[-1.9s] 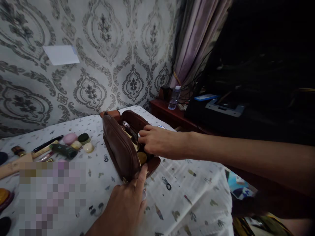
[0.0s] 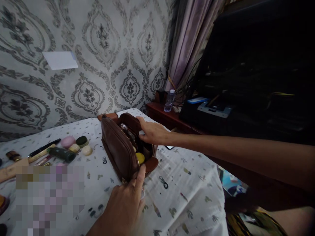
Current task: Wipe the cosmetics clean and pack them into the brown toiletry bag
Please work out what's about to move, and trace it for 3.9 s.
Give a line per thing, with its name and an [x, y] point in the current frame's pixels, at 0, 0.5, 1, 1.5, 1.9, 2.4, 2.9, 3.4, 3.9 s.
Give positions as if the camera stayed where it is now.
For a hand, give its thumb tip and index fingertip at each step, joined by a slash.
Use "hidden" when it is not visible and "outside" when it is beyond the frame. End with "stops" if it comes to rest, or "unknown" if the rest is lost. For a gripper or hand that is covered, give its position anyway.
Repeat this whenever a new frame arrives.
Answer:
dark green bottle: [62, 154] [62, 154] [62, 154] [62, 154] [62, 154] [62, 154] [62, 154] [68, 154] [86, 199]
white wipe: [143, 193] [142, 193] [141, 193] [140, 196] [138, 196] [139, 196] [118, 194] [95, 191] [71, 188]
brown leather toiletry bag: [128, 146] [128, 146] [134, 147] [137, 147] [135, 147] [134, 146] [130, 149] stops
left hand: [136, 196]/[144, 166] [136, 195]/[143, 166] [137, 190]/[142, 163] [135, 192]/[140, 165] [133, 192]/[141, 166] [135, 199]/[141, 168] [61, 177]/[68, 167] [56, 154]/[68, 145] [55, 203]/[82, 179]
right hand: [140, 136]/[136, 119] [139, 136]/[130, 129] [139, 141]/[138, 136] [137, 148]/[131, 145] [135, 157]/[138, 158] [136, 159]/[138, 157] [135, 148]/[126, 152] [150, 163]/[134, 162] [85, 176]/[73, 192]

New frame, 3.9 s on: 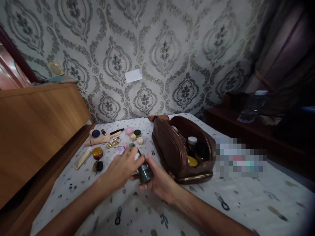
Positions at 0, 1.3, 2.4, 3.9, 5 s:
dark green bottle: [143, 170] [138, 168] [145, 160] [133, 170] [131, 168]
white wipe: [136, 157] [135, 170] [148, 167] [121, 176] [119, 175]
left hand: [129, 161]/[143, 155] [129, 152]/[137, 155] [142, 165]/[143, 163] [131, 183]/[124, 171] [129, 181]/[124, 173]
right hand: [146, 153]/[137, 160] [137, 167]/[135, 158] [145, 157]/[139, 151] [141, 162]/[138, 159] [139, 167]/[136, 158]

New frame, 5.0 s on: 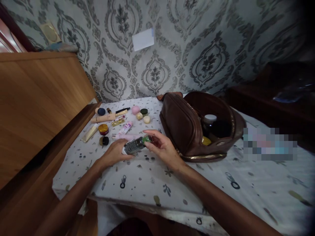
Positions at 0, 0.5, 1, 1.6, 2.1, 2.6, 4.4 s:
dark green bottle: [137, 144] [145, 150] [137, 148] [275, 113] [223, 111] [205, 123] [205, 120]
white wipe: [124, 150] [146, 142] [123, 151] [176, 141] [199, 135] [196, 136] [202, 159]
brown leather toiletry bag: [201, 127] [201, 127] [201, 127] [201, 127] [208, 131] [203, 127] [204, 124]
left hand: [134, 155]/[130, 148] [149, 152]/[145, 144] [134, 157]/[132, 146] [188, 116]/[185, 121] [193, 133]/[201, 125] [188, 133]/[197, 125] [187, 153]/[200, 148]
right hand: [145, 143]/[142, 134] [143, 144]/[151, 148] [146, 138]/[152, 144] outside [230, 100]/[224, 100] [206, 120]/[207, 123] [241, 148]/[229, 150]

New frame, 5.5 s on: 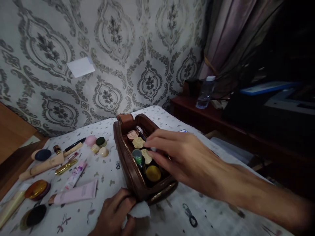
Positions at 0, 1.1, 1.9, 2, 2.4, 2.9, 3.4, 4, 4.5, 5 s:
dark green bottle: [139, 159] [132, 147] [132, 143] [130, 141] stops
pale pink tube with silver cap: [75, 193] [75, 193] [75, 193] [75, 193] [75, 193] [75, 193] [72, 197] [92, 188] [89, 199] [84, 198]
white wipe: [140, 210] [138, 210] [137, 211] [137, 212] [135, 213] [122, 203] [100, 182] hidden hidden hidden
left hand: [126, 210]/[137, 203] [128, 208]/[137, 206] [128, 210]/[137, 207] [129, 211]/[137, 208] [126, 212]/[135, 210] [113, 210]/[126, 199] [96, 177]/[102, 181] [81, 188]/[83, 188] [81, 193]/[83, 197] [71, 195]/[74, 197]
right hand: [149, 152]/[144, 154] [132, 143]/[129, 142] [136, 142]/[134, 139] [140, 145]/[140, 145] [147, 149]/[152, 154] [126, 213]/[113, 215] [96, 203]/[93, 201] [88, 204]/[81, 192] [78, 223]/[86, 200] [87, 219]/[92, 201]

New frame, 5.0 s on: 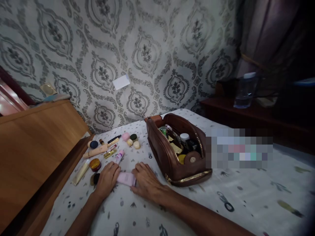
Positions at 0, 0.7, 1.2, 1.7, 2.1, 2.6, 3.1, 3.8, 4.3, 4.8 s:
pale pink tube with silver cap: [124, 178] [132, 181] [118, 181] [116, 180] [117, 181] [124, 189] [122, 189] [122, 170] [119, 174] [126, 178]
white wipe: hidden hidden hidden hidden hidden hidden hidden [111, 172] [136, 172] [117, 188]
left hand: [120, 168]/[120, 172] [130, 172]/[130, 175] [112, 171]/[114, 173] [132, 175]/[133, 181] [114, 186]/[112, 178] [125, 196]/[120, 186] [124, 191]/[126, 185] [108, 161]/[109, 161] [136, 184]/[138, 179] [119, 173]/[120, 176]
right hand: [132, 187]/[133, 177] [132, 186]/[132, 176] [132, 184]/[130, 182] [132, 181]/[132, 184] [131, 183]/[132, 187] [129, 202]/[130, 188] [126, 185]/[129, 178] [127, 193]/[126, 179] [131, 186]/[132, 184] [127, 180]/[132, 179]

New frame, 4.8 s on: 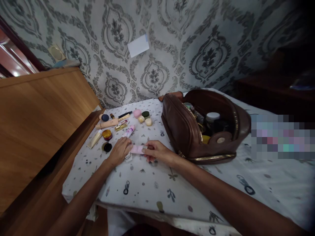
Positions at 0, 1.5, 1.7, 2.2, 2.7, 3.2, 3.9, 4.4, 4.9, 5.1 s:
pale pink tube with silver cap: [136, 149] [130, 152] [131, 154] [133, 151] [132, 155] [132, 153] [136, 134] [139, 127] [133, 136] [133, 137]
white wipe: [128, 156] hidden hidden [135, 153] [124, 162] [116, 159] [129, 143] [137, 132] [117, 127] [115, 129]
left hand: [131, 144]/[131, 147] [122, 158]/[117, 157] [118, 160]/[114, 162] [133, 148]/[133, 145] [128, 166]/[127, 157] [122, 159]/[118, 160] unknown
right hand: [139, 151]/[143, 151] [141, 152]/[141, 146] [141, 151]/[142, 147] [141, 154]/[141, 148] [141, 153]/[141, 148] [140, 144]/[142, 147] [147, 139]/[150, 139] [145, 140]/[142, 133] [140, 148]/[135, 140] [140, 147]/[135, 140]

